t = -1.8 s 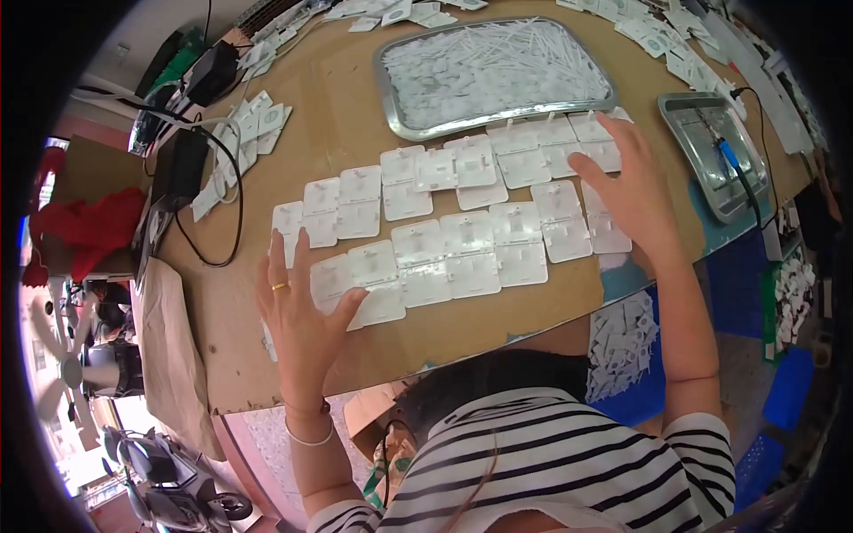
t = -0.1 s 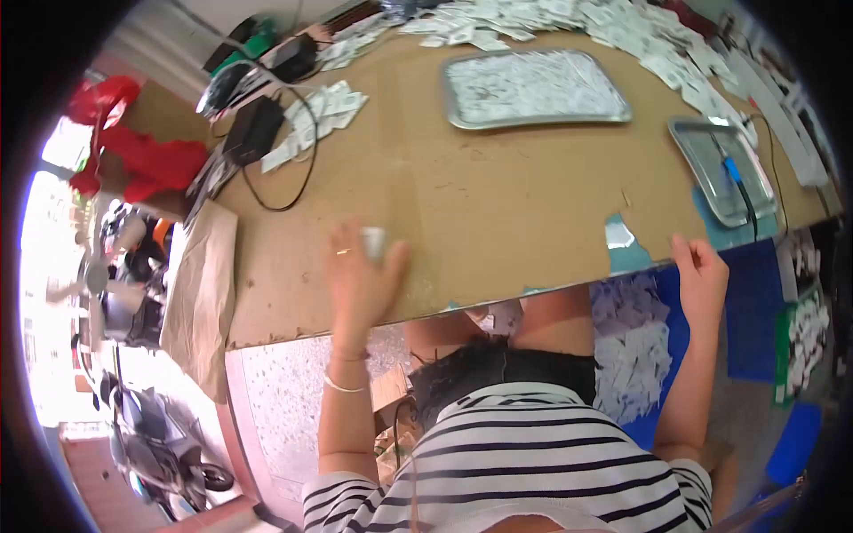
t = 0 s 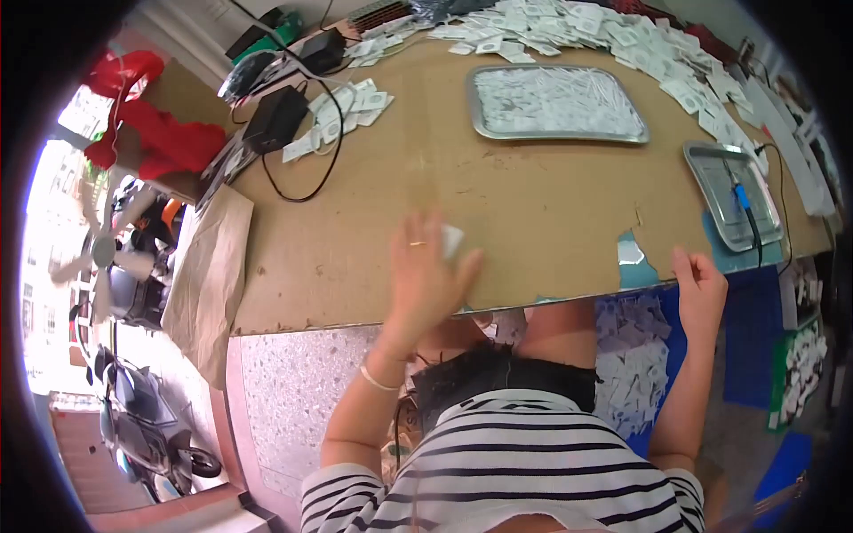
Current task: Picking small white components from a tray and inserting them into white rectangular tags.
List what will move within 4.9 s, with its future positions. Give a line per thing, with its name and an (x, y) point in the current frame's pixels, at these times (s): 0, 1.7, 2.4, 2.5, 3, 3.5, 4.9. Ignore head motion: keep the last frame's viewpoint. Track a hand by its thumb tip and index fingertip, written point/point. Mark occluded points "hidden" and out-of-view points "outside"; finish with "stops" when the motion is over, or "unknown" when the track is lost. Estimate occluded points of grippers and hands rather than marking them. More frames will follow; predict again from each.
pile of white rectangular tags: (586, 29) (586, 29) (586, 29) (586, 29) (586, 29) (531, 3) outside
left hand: (477, 256)/(433, 214) (486, 203)/(482, 188) (490, 252)/(491, 220) (489, 265)/(492, 224) (486, 277)/(491, 244) (486, 300)/(487, 263) (419, 150)/(411, 162)
right hand: (682, 249)/(687, 275) (653, 213)/(662, 240) (634, 192)/(645, 219) (627, 131)/(644, 156) (682, 63)/(697, 76) (673, 31)/(687, 43) outside

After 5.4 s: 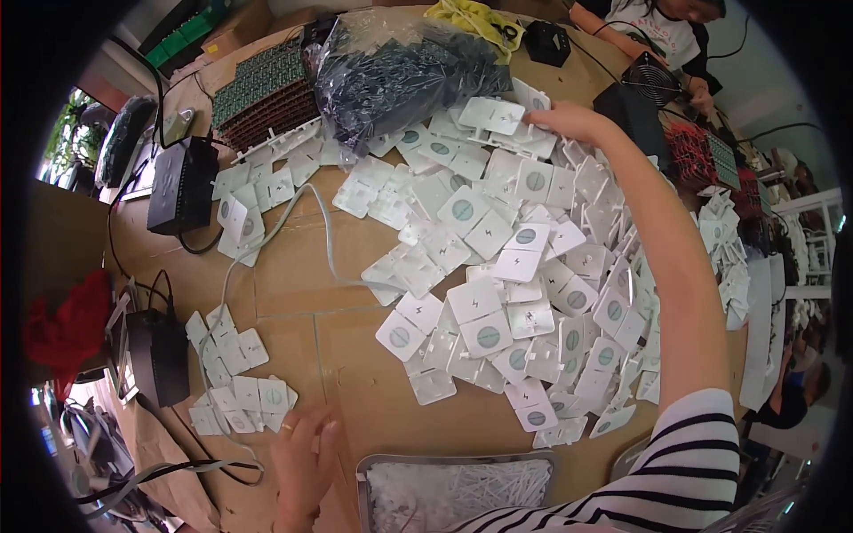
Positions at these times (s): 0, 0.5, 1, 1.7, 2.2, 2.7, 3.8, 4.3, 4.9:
clear plastic bag of dark parts: (407, 77) (413, 74) (429, 70) (444, 67) (438, 78) (438, 77) (417, 86) stops
pile of white rectangular tags: (513, 266) (487, 326) (474, 338) (452, 331) (463, 331) (463, 331) (415, 357) (389, 373) (391, 398)
left hand: (331, 422)/(327, 410) (375, 127)/(369, 92) (366, 77)/(372, 62) (379, 52)/(364, 62) (369, 72)/(365, 77) (419, 94)/(442, 62) (332, 337)/(313, 322) (249, 510)/(253, 509) (242, 433)/(207, 413)
right hand: (526, 122)/(538, 122) (471, 239)/(492, 220) (405, 212)/(415, 177) (370, 140)/(399, 104) (438, 159)/(462, 138) (480, 136)/(496, 130) (273, 192)/(292, 165) (286, 374)/(280, 315) (255, 389)/(236, 354)

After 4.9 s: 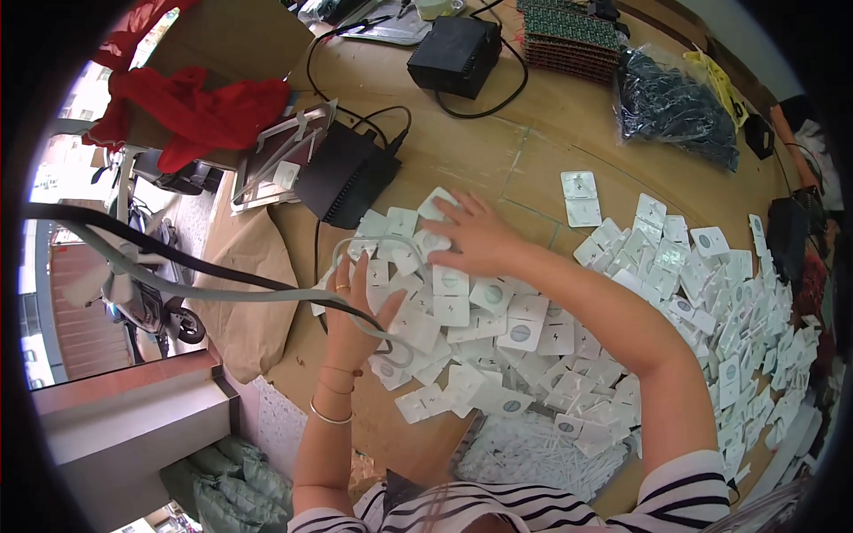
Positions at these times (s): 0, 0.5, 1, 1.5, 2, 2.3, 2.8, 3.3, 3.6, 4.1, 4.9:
pile of white rectangular tags: (560, 326) (636, 326) (615, 348) (584, 340) (647, 341) (666, 349) (668, 360) (674, 371) (686, 379) (686, 379) (666, 370)
left hand: (390, 295)/(363, 258) (418, 287)/(396, 245) (392, 271)/(377, 238) (322, 276)/(320, 258) (395, 288)/(333, 267) (398, 354)/(303, 331) (679, 268)/(685, 235) (670, 278)/(668, 221) (663, 273)/(662, 218) stops
right hand: (434, 259)/(426, 220) (738, 208)/(751, 207) (597, 260)/(620, 218) (784, 281)/(787, 305) (718, 296)/(713, 288) (668, 263)/(656, 265) (642, 259)/(636, 250) (800, 292)/(812, 309) (777, 325)/(781, 320) (818, 323)/(821, 333) (730, 351)/(737, 329)

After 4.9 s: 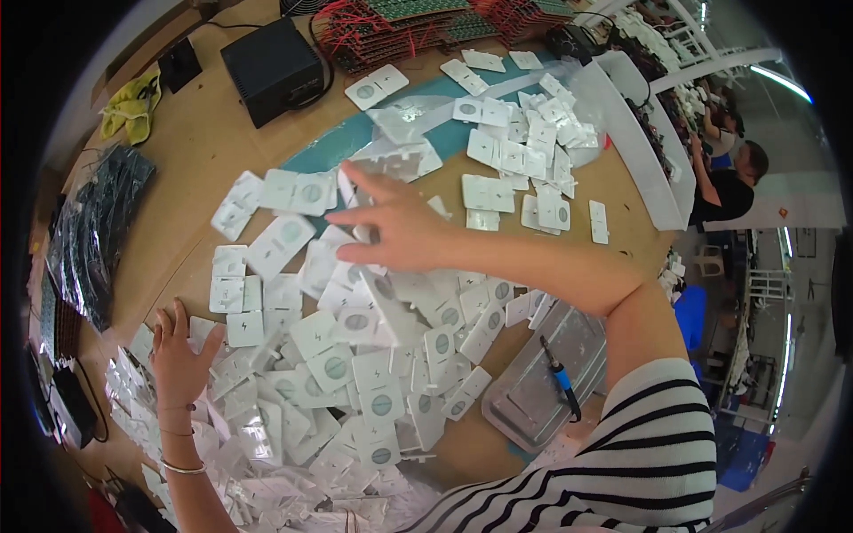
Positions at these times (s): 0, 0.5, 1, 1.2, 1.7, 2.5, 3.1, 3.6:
pile of white rectangular tags: (333, 360) (351, 329) (351, 328) (359, 334) (358, 323) (358, 323) (340, 341) (342, 320)
left hand: (216, 334)/(174, 301) (215, 331)/(179, 298) (203, 341)/(170, 307) (198, 346)/(169, 309) (201, 351)/(168, 312) (204, 336)/(171, 302) (199, 331)/(171, 299) (195, 313)/(195, 301)
right hand: (347, 258)/(335, 221) (548, 82)/(568, 80) (469, 171)/(462, 171) (417, 206)/(433, 204) (466, 61)/(485, 47) (498, 96)/(519, 85) (381, 251)/(386, 213) (535, 173)/(544, 182)

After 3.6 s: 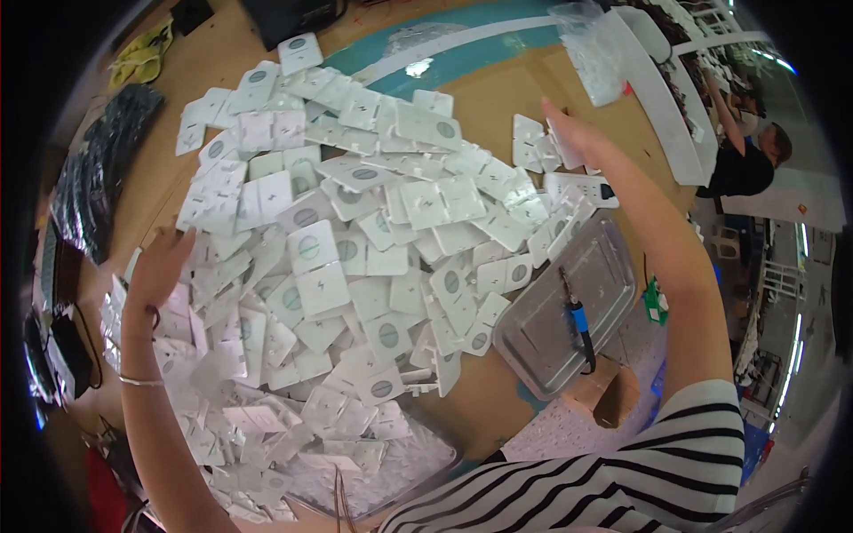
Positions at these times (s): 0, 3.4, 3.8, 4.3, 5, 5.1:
metal tray of small white components: (340, 460) (343, 454) (324, 435) (316, 413) (321, 429) (321, 429)
pile of white rectangular tags: (340, 253) (198, 392) stops
left hand: (184, 246)/(186, 237) (349, 466)/(278, 479) (343, 455)/(277, 459) (276, 478)/(247, 480) (276, 522)/(265, 504) (289, 519)/(279, 498)
right hand: (544, 96)/(554, 113) (397, 419)/(394, 383) (390, 403)/(391, 363) (406, 396)/(406, 361) (318, 407)/(320, 399) (321, 401)/(325, 394)

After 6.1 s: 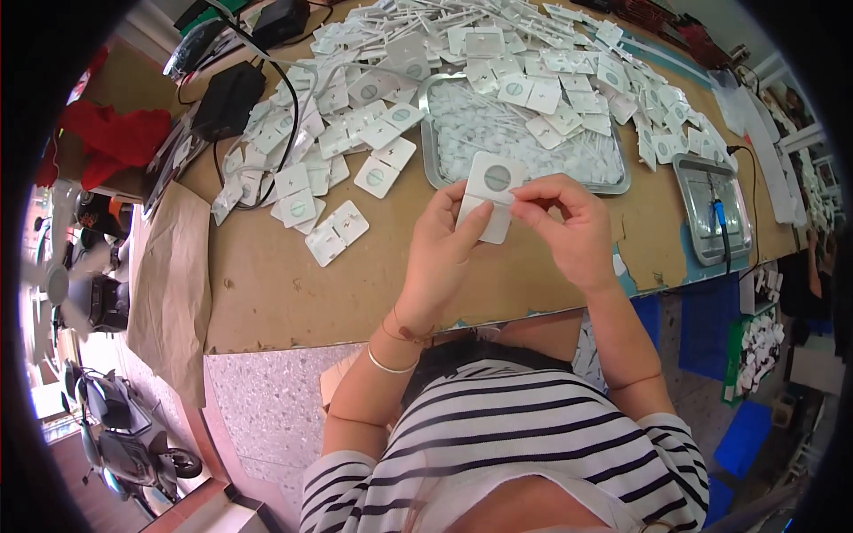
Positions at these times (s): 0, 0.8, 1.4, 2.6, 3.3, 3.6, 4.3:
white tag with round logo: (489, 196) (618, 307) hidden hidden hidden hidden hidden
white tag with round logo: (385, 167) (385, 167) (391, 170) (487, 229) (433, 218) (455, 220) (497, 249)
thin white plastic pin: hidden (669, 150) (572, 195) hidden hidden hidden hidden
small white plastic component: hidden hidden hidden hidden hidden (497, 170) (505, 218)
left hand: (483, 204)/(481, 186) (614, 316)/(614, 288) (388, 180)/(360, 163) (479, 236)/(484, 229) (441, 210)/(446, 220) (437, 200)/(482, 209) (479, 236)/(513, 267)
right hand: (520, 207)/(517, 191) (674, 159)/(668, 151) (579, 208)/(574, 201) (505, 238)/(504, 234) (499, 147)/(495, 142) (508, 175)/(504, 173) (504, 230)/(515, 208)

